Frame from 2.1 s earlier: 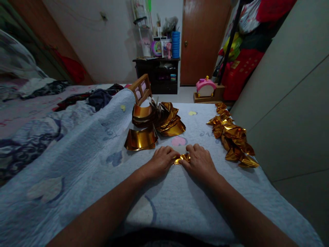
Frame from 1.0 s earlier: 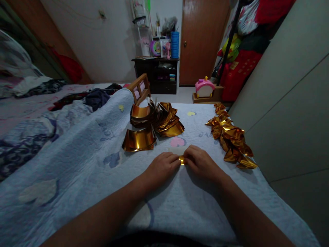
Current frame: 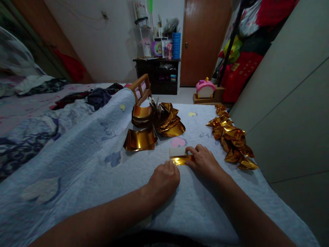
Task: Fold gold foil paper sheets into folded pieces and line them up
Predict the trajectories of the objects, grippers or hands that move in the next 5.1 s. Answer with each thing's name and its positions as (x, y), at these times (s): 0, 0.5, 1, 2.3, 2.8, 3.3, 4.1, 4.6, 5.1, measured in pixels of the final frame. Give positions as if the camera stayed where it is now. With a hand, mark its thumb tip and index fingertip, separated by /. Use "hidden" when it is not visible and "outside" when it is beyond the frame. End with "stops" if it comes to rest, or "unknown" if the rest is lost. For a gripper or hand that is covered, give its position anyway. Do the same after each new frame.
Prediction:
gold foil paper sheet with white backing: (182, 157) (183, 157) (183, 158) (187, 164) (185, 156) (183, 154) (177, 162) (177, 163) (178, 166)
left hand: (171, 173)/(173, 172) (171, 172)/(174, 172) (180, 169)/(179, 164) (183, 164)/(183, 158) (180, 156)/(179, 156) (172, 154)/(177, 152) (173, 152)/(175, 149) (173, 158)/(178, 155) (173, 165)/(178, 167)
right hand: (187, 161)/(185, 152) (202, 159)/(197, 151) (188, 162)/(186, 161) (189, 150)/(189, 148) (191, 150)/(191, 148) (192, 156)/(191, 154) (180, 168)/(177, 166) (182, 170)/(179, 171) (185, 172)/(181, 174)

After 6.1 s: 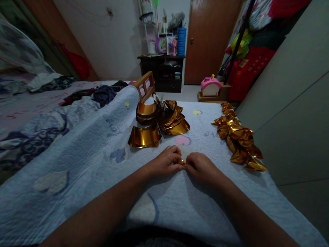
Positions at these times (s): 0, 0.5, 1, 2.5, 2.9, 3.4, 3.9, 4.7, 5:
gold foil paper sheet with white backing: (183, 163) (183, 163) (183, 163) (184, 159) (185, 160) (185, 157) (187, 156) (187, 148) (190, 157)
left hand: (183, 168)/(181, 168) (183, 164)/(181, 167) (182, 165)/(180, 167) (181, 164)/(181, 165) (182, 164)/(182, 162) (182, 165)/(185, 142) (181, 162)/(190, 145) (187, 156)/(183, 140) (188, 160)/(190, 151)
right hand: (186, 165)/(187, 169) (187, 163)/(188, 169) (185, 163)/(188, 167) (183, 164)/(185, 158) (188, 167)/(185, 153) (186, 166)/(187, 143) (188, 164)/(182, 144) (185, 156)/(186, 143) (191, 151)/(191, 142)

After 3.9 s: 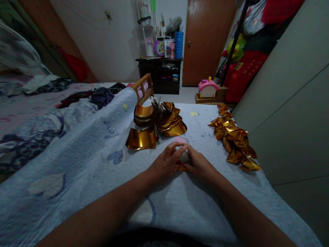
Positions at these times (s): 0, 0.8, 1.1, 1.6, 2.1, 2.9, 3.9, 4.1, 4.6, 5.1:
gold foil paper sheet with white backing: (184, 157) (184, 149) (187, 158) (184, 165) (184, 165) (184, 166) (184, 167) (185, 167) stops
left hand: (178, 163)/(186, 146) (184, 157)/(180, 141) (185, 161)/(186, 151) (182, 158)/(182, 153) (180, 162)/(185, 155) (183, 163)/(185, 159) (183, 164)/(184, 158) (182, 164)/(183, 159) (183, 166)/(186, 161) (183, 166)/(187, 160)
right hand: (185, 165)/(179, 145) (182, 157)/(183, 144) (187, 152)/(188, 143) (189, 154)/(189, 152) (189, 156)/(189, 156) (190, 159)/(185, 161) (188, 161)/(184, 163) (189, 161)/(185, 164) (190, 159)/(186, 162) (192, 157)/(189, 158)

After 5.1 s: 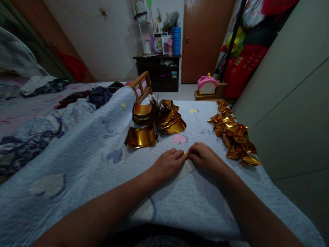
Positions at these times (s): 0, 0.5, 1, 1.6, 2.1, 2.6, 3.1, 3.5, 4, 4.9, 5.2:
gold foil paper sheet with white backing: (187, 163) (187, 163) (186, 162) (188, 162) (185, 164) (185, 165) (181, 153) (180, 156) stops
left hand: (183, 163)/(187, 158) (183, 163)/(187, 158) (183, 162)/(185, 159) (183, 163)/(186, 159) (182, 159)/(187, 155) (182, 160)/(189, 153) (179, 148)/(180, 141) (179, 153)/(183, 146) (178, 158)/(181, 149) (177, 162)/(183, 155) (177, 163)/(182, 154)
right hand: (192, 154)/(189, 155) (189, 151)/(189, 149) (188, 151)/(189, 147) (195, 152)/(193, 145) (189, 155)/(191, 156) (189, 152)/(191, 152) (193, 160)/(184, 148) (184, 166)/(181, 165) (179, 163)/(177, 166) (180, 158)/(180, 161) (180, 159)/(180, 161)

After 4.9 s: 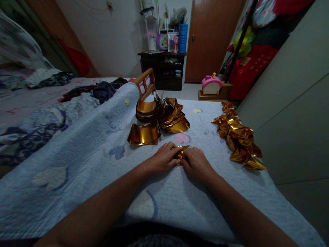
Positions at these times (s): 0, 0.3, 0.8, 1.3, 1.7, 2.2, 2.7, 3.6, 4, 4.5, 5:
left hand: (179, 162)/(186, 155) (179, 163)/(185, 154) (179, 162)/(178, 163) (180, 164)/(179, 163) (180, 164)/(178, 163) (180, 165)/(178, 163) (177, 167)/(178, 163) (180, 162)/(179, 162) (181, 163)/(182, 161) (181, 163)/(183, 162) (182, 168)/(183, 162)
right hand: (183, 158)/(183, 161) (183, 158)/(182, 160) (183, 159)/(183, 160) (183, 158)/(182, 160) (183, 158)/(183, 160) (183, 158)/(183, 160) (183, 158)/(183, 160) (183, 158)/(184, 159) (183, 159)/(187, 158) (186, 160)/(190, 153) (192, 153)/(187, 145)

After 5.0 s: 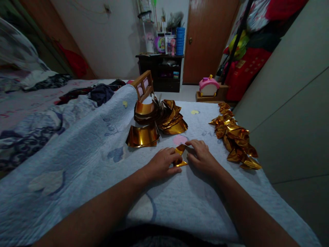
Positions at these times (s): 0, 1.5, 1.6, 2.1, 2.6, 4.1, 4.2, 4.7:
left hand: (181, 170)/(182, 164) (181, 171)/(178, 161) (181, 168)/(178, 160) (177, 158)/(178, 157) (175, 157)/(177, 157) (177, 159)/(177, 161) (176, 160)/(177, 161) (176, 165)/(178, 165)
right hand: (190, 154)/(185, 146) (191, 157)/(187, 158) (191, 158)/(187, 159) (194, 161)/(187, 159) (188, 160)/(183, 160) (182, 163)/(183, 163) (181, 164)/(182, 164) (183, 165)/(182, 167)

